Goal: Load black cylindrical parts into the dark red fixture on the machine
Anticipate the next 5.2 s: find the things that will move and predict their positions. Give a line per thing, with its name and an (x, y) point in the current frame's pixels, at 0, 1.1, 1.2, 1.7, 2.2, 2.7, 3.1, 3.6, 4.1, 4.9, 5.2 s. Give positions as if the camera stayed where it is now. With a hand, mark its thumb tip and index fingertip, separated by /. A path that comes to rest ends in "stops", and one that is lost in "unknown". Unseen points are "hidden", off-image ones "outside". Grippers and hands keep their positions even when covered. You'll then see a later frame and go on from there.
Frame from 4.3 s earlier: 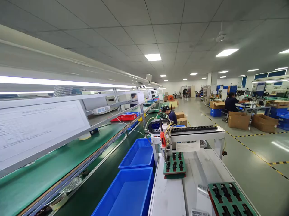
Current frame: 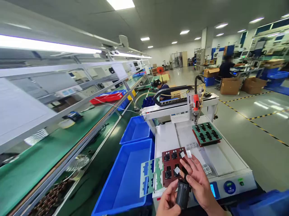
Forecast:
black cylindrical part: (182, 194) (173, 192) (173, 192) (174, 193) (160, 193) (161, 209) (158, 212) (156, 203) (156, 204) (157, 208) outside
black cylindrical part: (177, 170) (177, 170) (177, 170) (177, 170) (177, 170) (171, 180) (169, 197) (169, 194) (168, 193) (169, 191) (155, 202)
left hand: (182, 208)/(180, 181) (174, 204)/(168, 183) (173, 204)/(168, 183) (172, 202)/(170, 189) (161, 203)/(155, 186) (164, 197)/(161, 187) outside/(164, 186) (167, 202)/(160, 185) (167, 201)/(160, 185) (167, 203)/(162, 191) outside/(149, 193)
right hand: (190, 173)/(191, 156) (179, 191)/(187, 163) (179, 192)/(187, 164) (173, 198)/(181, 168) (177, 175)/(182, 159) (170, 168)/(179, 151) (173, 179)/(176, 160) (166, 192)/(173, 169) (166, 190)/(173, 168) (165, 200)/(169, 169) (168, 177)/(169, 163)

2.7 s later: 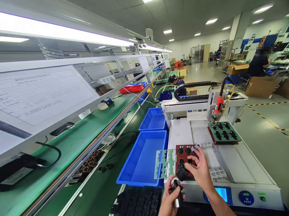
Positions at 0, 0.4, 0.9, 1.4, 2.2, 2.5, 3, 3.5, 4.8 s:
black cylindrical part: (175, 195) (173, 196) (171, 188) (171, 189) (172, 192) (165, 207) (171, 204) (169, 192) (179, 193)
black cylindrical part: (183, 172) (180, 186) (180, 184) (180, 183) (181, 182) (168, 187) (179, 193) (172, 182) (180, 180)
black cylindrical part: (181, 164) (181, 164) (181, 164) (181, 164) (181, 164) (182, 165) (178, 177) (180, 184) (190, 184)
left hand: (179, 185)/(175, 176) (179, 202)/(179, 176) (182, 191)/(176, 174) (182, 190)/(175, 174) (182, 191)/(177, 179) (163, 196)/(165, 178) (168, 193)/(174, 179) (179, 194)/(174, 177) (192, 196)/(186, 181)
right hand: (187, 161)/(197, 147) (190, 172)/(194, 155) (183, 182)/(189, 162) (183, 180)/(189, 162) (179, 188)/(185, 162) (182, 169)/(184, 156) (182, 165)/(185, 155) (187, 174)/(187, 176) (187, 189)/(190, 175)

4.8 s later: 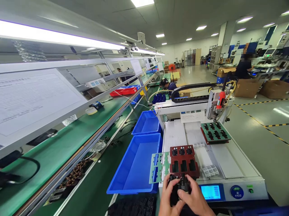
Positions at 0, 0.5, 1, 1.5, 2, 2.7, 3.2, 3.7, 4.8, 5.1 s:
black cylindrical part: (173, 195) (227, 213) outside hidden hidden hidden hidden hidden hidden hidden
black cylindrical part: (174, 182) (234, 208) outside hidden hidden hidden hidden hidden hidden hidden
black cylindrical part: (184, 185) (249, 213) outside hidden hidden hidden hidden hidden hidden hidden
black cylindrical part: (189, 151) (189, 151) (189, 151) (189, 151) (189, 151) (189, 151) (189, 151) (189, 151) (180, 171) (179, 173)
left hand: (185, 197)/(179, 182) (239, 199)/(236, 194) outside (213, 175)/(214, 170) (215, 165)/(215, 163) (213, 160)/(211, 164) (211, 159)/(210, 164) (212, 162)/(211, 166) (179, 179)/(178, 164) (186, 184)/(177, 167)

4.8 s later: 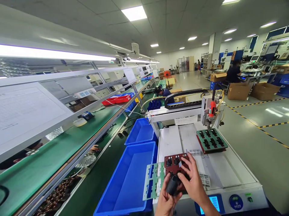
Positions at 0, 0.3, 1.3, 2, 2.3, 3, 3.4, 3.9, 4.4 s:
black cylindrical part: (173, 184) (172, 187) (173, 188) (172, 186) (161, 186) (169, 209) (160, 199) (160, 200) (159, 201)
black cylindrical part: (177, 161) (177, 161) (177, 161) (177, 161) (176, 161) (168, 188) (171, 186) (170, 188) (169, 188)
left hand: (171, 195)/(171, 176) (179, 200)/(169, 180) (177, 196)/(169, 183) (170, 195)/(170, 185) (167, 191)/(157, 178) (164, 198)/(168, 178) (165, 202)/(165, 181) (165, 201)/(167, 182) (164, 202)/(165, 183)
right hand: (182, 172)/(188, 155) (185, 183)/(190, 163) (179, 188)/(186, 165) (172, 192)/(180, 166) (173, 169)/(178, 155) (169, 171)/(175, 156) (173, 185)/(173, 171) (173, 189)/(177, 168) (171, 191)/(178, 169)

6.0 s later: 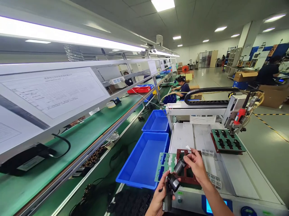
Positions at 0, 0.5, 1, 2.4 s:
black cylindrical part: (168, 201) (172, 190) (174, 189) (181, 204)
black cylindrical part: (173, 183) (174, 177) (175, 176) hidden
black cylindrical part: (180, 166) (182, 186) (185, 184) (190, 201)
left hand: (164, 187)/(169, 171) (183, 195)/(178, 176) (185, 193)/(179, 175) (180, 197)/(186, 179)
right hand: (185, 156)/(188, 149) (190, 178)/(190, 181) (187, 187)/(189, 197) outside

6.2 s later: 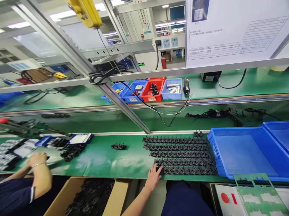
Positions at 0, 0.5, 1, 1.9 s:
bunch of black cylindrical parts: (159, 170) (160, 170) (178, 176) outside
left hand: (158, 177)/(162, 166) (163, 175)/(166, 167) (176, 171)/(177, 168) outside

